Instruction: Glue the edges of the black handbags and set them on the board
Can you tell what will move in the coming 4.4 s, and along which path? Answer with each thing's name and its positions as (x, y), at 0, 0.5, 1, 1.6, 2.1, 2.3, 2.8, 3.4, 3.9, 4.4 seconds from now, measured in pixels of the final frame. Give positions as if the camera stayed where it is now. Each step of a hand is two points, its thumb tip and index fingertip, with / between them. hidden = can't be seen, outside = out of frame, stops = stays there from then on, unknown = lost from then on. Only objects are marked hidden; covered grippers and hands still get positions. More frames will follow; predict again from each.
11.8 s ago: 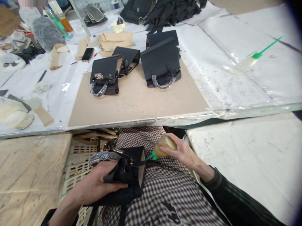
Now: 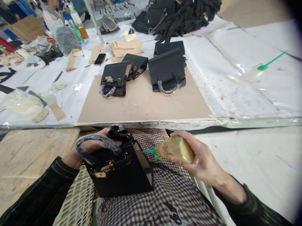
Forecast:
black handbag with plastic-wrapped handles: hidden (119, 165) (120, 165) (120, 165) (121, 162) (122, 163) (124, 172) (124, 174) stops
amber glue bottle with green nozzle: (174, 149) (174, 152) (173, 154) (170, 157) (175, 148) (181, 145) (167, 147) (165, 152) stops
right hand: (169, 155)/(172, 136) (168, 158)/(171, 139) (168, 159)/(170, 140) (164, 164)/(164, 146) (171, 145)/(173, 143) (178, 143)/(180, 140) (163, 148)/(168, 138) (161, 152)/(163, 144) stops

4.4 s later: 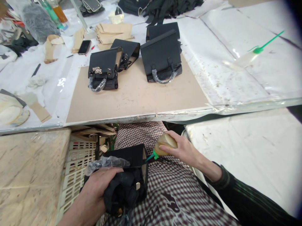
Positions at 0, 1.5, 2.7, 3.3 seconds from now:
amber glue bottle with green nozzle: (164, 146) (172, 158) (179, 157) (178, 158)
left hand: (117, 184)/(128, 179) (117, 179)/(126, 175) (117, 173)/(122, 168) (116, 173)/(121, 168)
right hand: (161, 144)/(163, 139) (170, 152)/(167, 155) (178, 151)/(173, 153) (178, 151)/(171, 157)

